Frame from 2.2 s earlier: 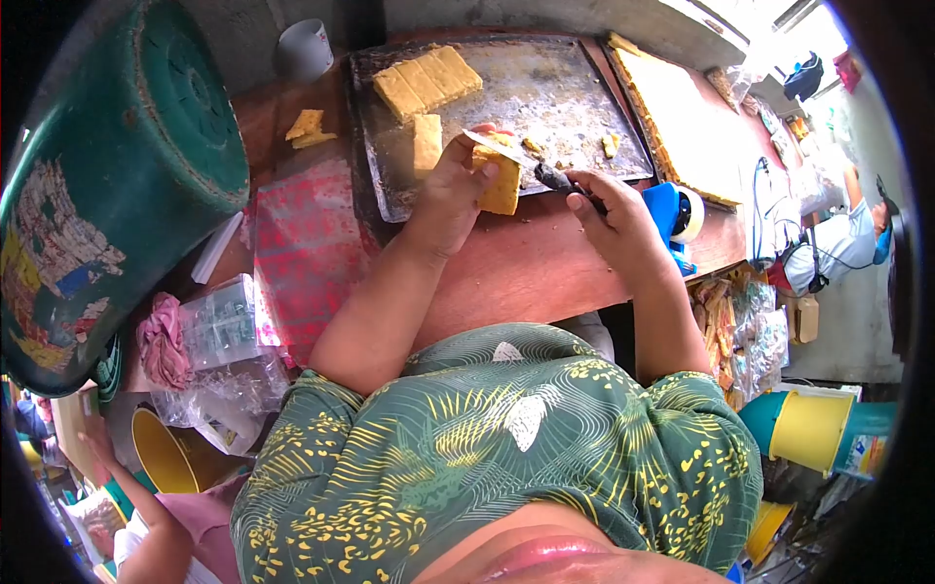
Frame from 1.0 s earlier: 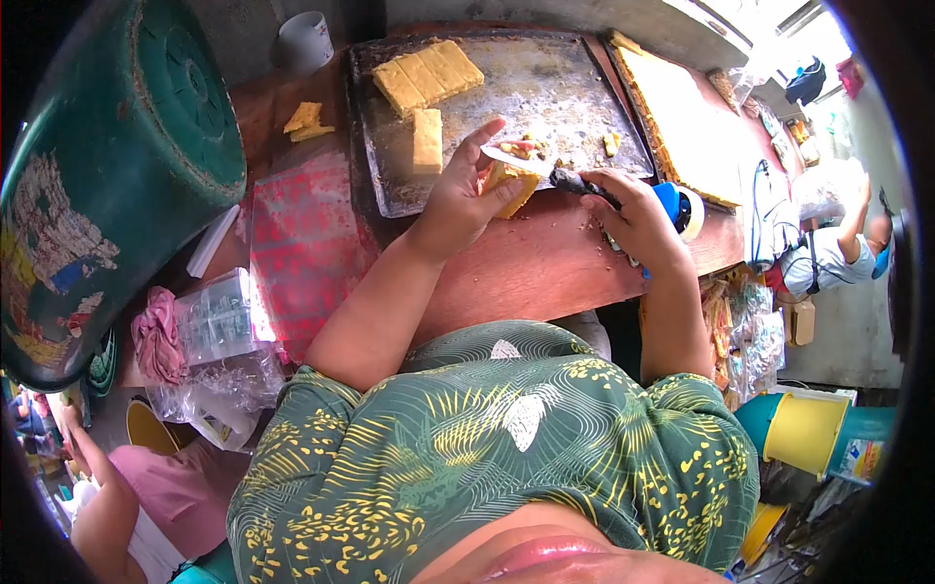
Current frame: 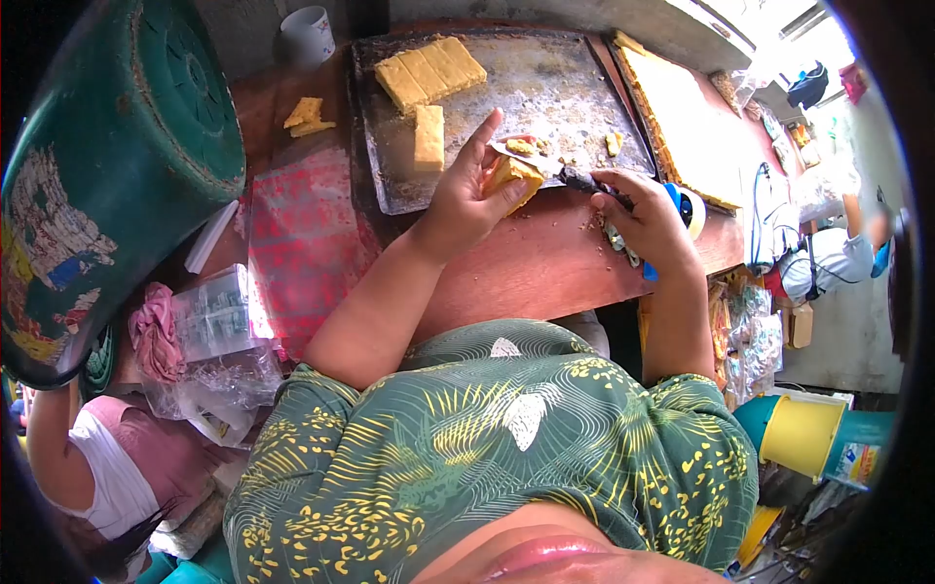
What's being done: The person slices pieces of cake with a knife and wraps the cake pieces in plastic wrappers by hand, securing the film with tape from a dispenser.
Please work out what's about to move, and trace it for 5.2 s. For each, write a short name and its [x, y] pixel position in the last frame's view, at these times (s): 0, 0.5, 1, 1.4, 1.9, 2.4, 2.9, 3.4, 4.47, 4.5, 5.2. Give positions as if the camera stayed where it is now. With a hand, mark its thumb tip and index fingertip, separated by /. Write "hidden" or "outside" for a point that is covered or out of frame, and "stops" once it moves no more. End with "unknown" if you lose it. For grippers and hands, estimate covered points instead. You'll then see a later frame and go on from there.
black-handled knife: [565, 175] [590, 139] [556, 161] [559, 157] [557, 170] [570, 160] [553, 163] [572, 144] [563, 143] stops
yellow cake slice: [514, 182] [510, 179] [506, 184] [505, 185] [517, 193] [510, 188] [505, 181] [498, 172] [488, 155] [488, 152] [482, 242]
left hand: [521, 188]/[497, 111] [514, 175]/[480, 103] [505, 169]/[476, 111] [504, 166]/[477, 112] [522, 187]/[479, 114] [512, 171]/[466, 114] [504, 165]/[473, 106] [491, 150]/[466, 108] [479, 140]/[444, 99] [480, 140]/[442, 97] [463, 227]/[444, 170]
right hand: [596, 198]/[594, 172] [612, 168]/[609, 167] [580, 188]/[577, 174] [583, 182]/[583, 168] [590, 194]/[587, 179] [597, 191]/[592, 182] [581, 193]/[577, 175] [592, 178]/[591, 165] [532, 240]/[535, 184] [529, 255]/[522, 200] [551, 262]/[547, 224]

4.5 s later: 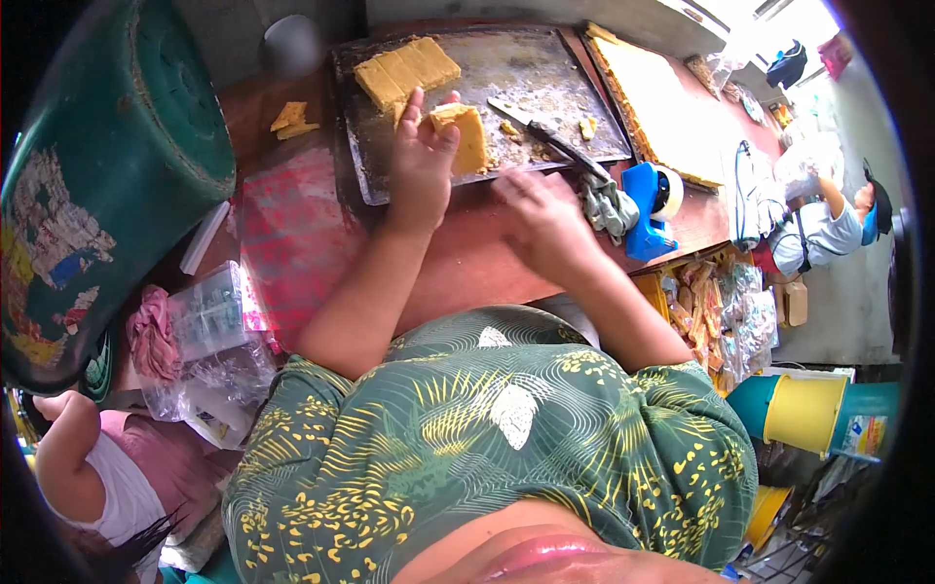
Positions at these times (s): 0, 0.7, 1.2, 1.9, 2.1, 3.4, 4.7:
yellow cake slice: [462, 139] [458, 220] [495, 260] [567, 201] [568, 204] [563, 204] [480, 251]
clear red-printed plastic wrapper: hidden hidden hidden hidden hidden [294, 204] [465, 259]
left hand: [453, 127]/[416, 91] [437, 204]/[418, 155] [436, 266]/[413, 204] [342, 379]/[329, 370] [381, 392]/[389, 356] [276, 207]/[283, 189] [468, 298]/[429, 250]
right hand: [509, 236]/[498, 184] [529, 240]/[522, 204] [526, 270]/[501, 248] [582, 214]/[568, 189] [583, 216]/[570, 190] [576, 218]/[564, 190] [490, 278]/[493, 222]

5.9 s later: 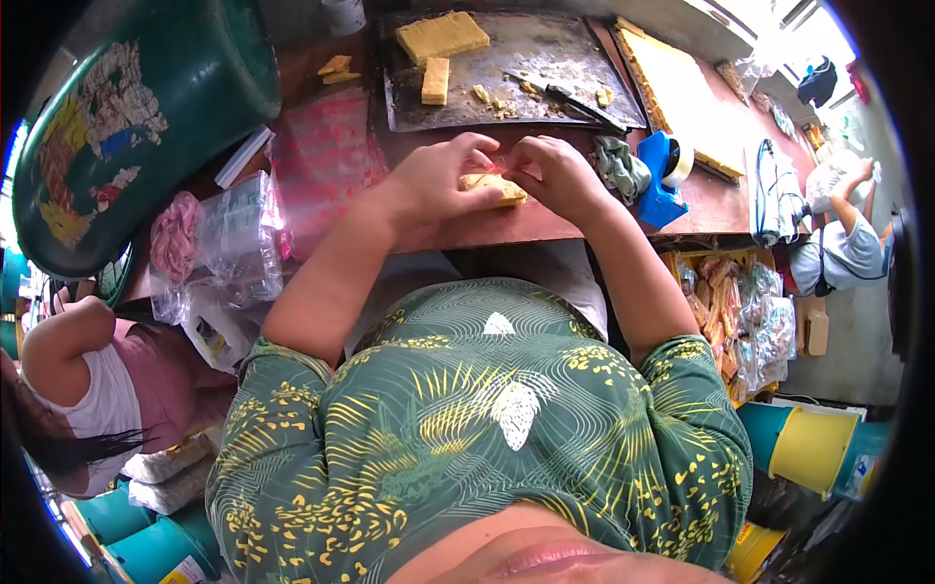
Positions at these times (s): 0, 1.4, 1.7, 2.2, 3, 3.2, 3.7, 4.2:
yellow cake slice: [494, 188] [493, 196] [493, 198] [496, 191] [529, 208] stops
clear red-printed plastic wrapper: [494, 178] [495, 196] [493, 198] [496, 191] [529, 208] stops
left hand: [485, 183]/[494, 151] [448, 193]/[430, 189] [451, 218]/[454, 207] [481, 216]/[463, 180] [524, 239]/[527, 189] [532, 237]/[535, 189] [531, 238]/[533, 191] [529, 219]/[533, 179]
right hand: [508, 179]/[516, 165] [535, 199]/[548, 190] [533, 219]/[525, 207] [512, 236]/[521, 208] [671, 187]/[687, 176] [685, 185]/[677, 193] [667, 224]/[670, 239] [526, 221]/[536, 190]

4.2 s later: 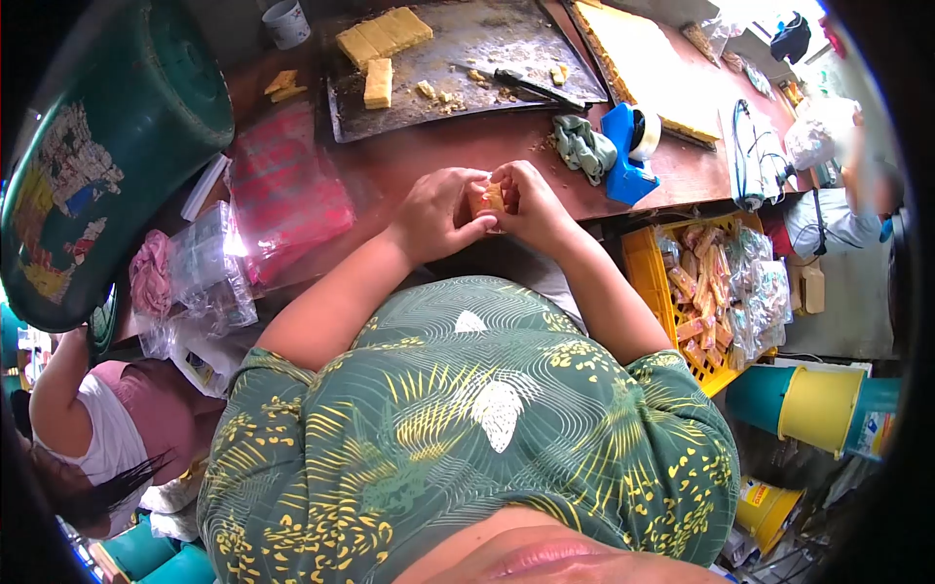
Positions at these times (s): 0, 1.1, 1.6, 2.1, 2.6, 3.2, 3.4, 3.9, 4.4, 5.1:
yellow cake slice: [375, 39] [375, 39] [375, 39] [375, 39] [375, 39] [375, 39] [375, 39] [375, 39] [375, 47] [414, 35]
yellow cake slice: [394, 32] [394, 32] [394, 32] [394, 32] [394, 32] [394, 32] [398, 34] [423, 26] [436, 24] [436, 24]
yellow cake slice: [413, 25] [413, 25] [420, 26] [426, 27] [432, 28] [455, 18] stops
left hand: [485, 215]/[484, 173] [440, 131]/[444, 121] [458, 151]/[456, 124] [462, 157]/[461, 133] stops
right hand: [485, 216]/[491, 183] [572, 117]/[577, 98] [346, 42]/[349, 26] [355, 38]/[374, 33] [392, 32]/[421, 21] [436, 14]/outside [398, 34]/[416, 30] [424, 28]/[431, 4] [375, 54]/[391, 38] [343, 69]/[353, 32]

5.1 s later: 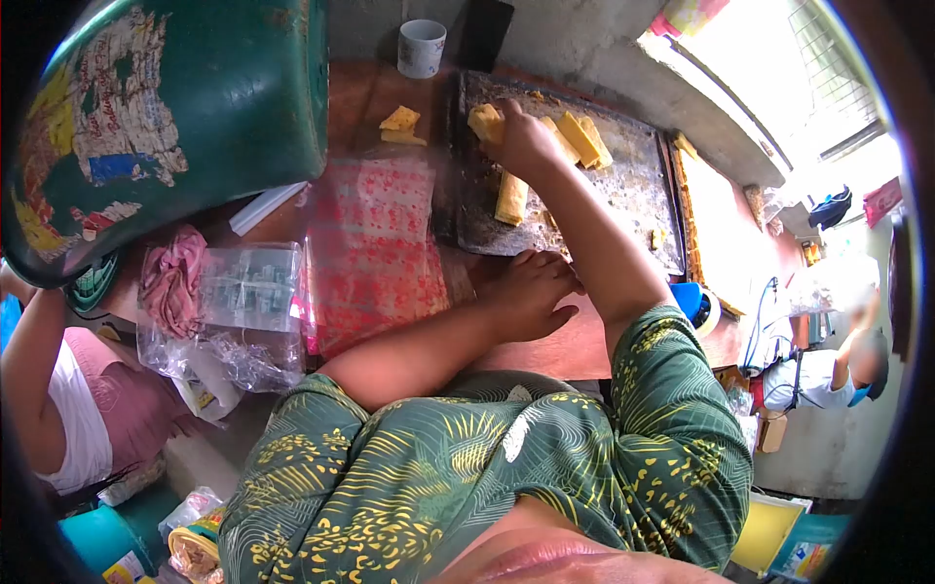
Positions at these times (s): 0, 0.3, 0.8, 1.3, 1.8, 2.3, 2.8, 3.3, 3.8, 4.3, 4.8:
yellow cake slice: [488, 126] [548, 149] [615, 319] [608, 336] [611, 340] [612, 337] [611, 336] [611, 329] [578, 340] [675, 325] [617, 342]
clear red-printed plastic wrapper: hidden hidden hidden hidden hidden hidden hidden hidden [384, 261] [410, 274] [538, 330]
left hand: [569, 311]/[578, 291] [568, 311]/[578, 293] [585, 309]/[572, 308] [603, 316]/[586, 322] [619, 304]/[595, 314] [583, 193]/[551, 179] [551, 190]/[524, 181] [394, 259]/[373, 251] [393, 261]/[378, 259] [433, 247]/[436, 245] [512, 356]/[507, 294]
right hand: [479, 147]/[501, 107] [543, 170]/[572, 125] [601, 340]/[632, 314] [594, 353]/[625, 335] [595, 354]/[624, 337] [595, 351]/[625, 334] [594, 350]/[622, 332] [593, 346]/[622, 326] [565, 366]/[586, 311] [664, 329]/[682, 307] [600, 356]/[632, 318]

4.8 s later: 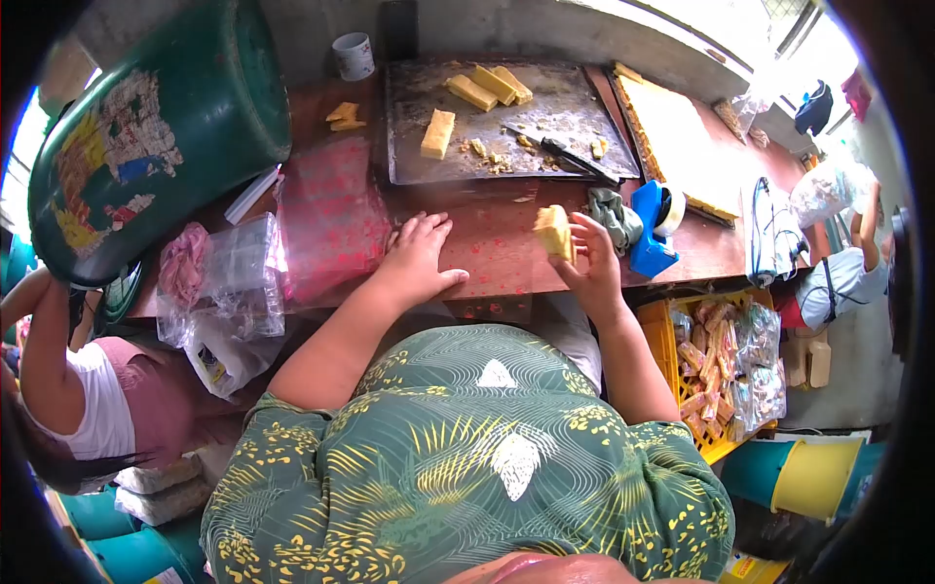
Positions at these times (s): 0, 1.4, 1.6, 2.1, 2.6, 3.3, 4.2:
yellow cake slice: [555, 235] [498, 269] stops
clear red-printed plastic wrapper: [482, 248] [497, 262] [502, 248] [496, 265] [496, 263] [494, 270] [493, 273]
left hand: [462, 276]/[445, 221] [474, 221]/[460, 207] [483, 220]/[491, 208] [495, 263]/[509, 218] [463, 252]/[462, 244] [448, 264]/[440, 260] [453, 270]/[449, 269]
right hand: [548, 259]/[572, 214] [529, 317]/[529, 307] [532, 271]/[539, 263] [517, 270]/[519, 258] [533, 258]/[537, 267] [537, 275]/[546, 270] [532, 273]/[528, 273]

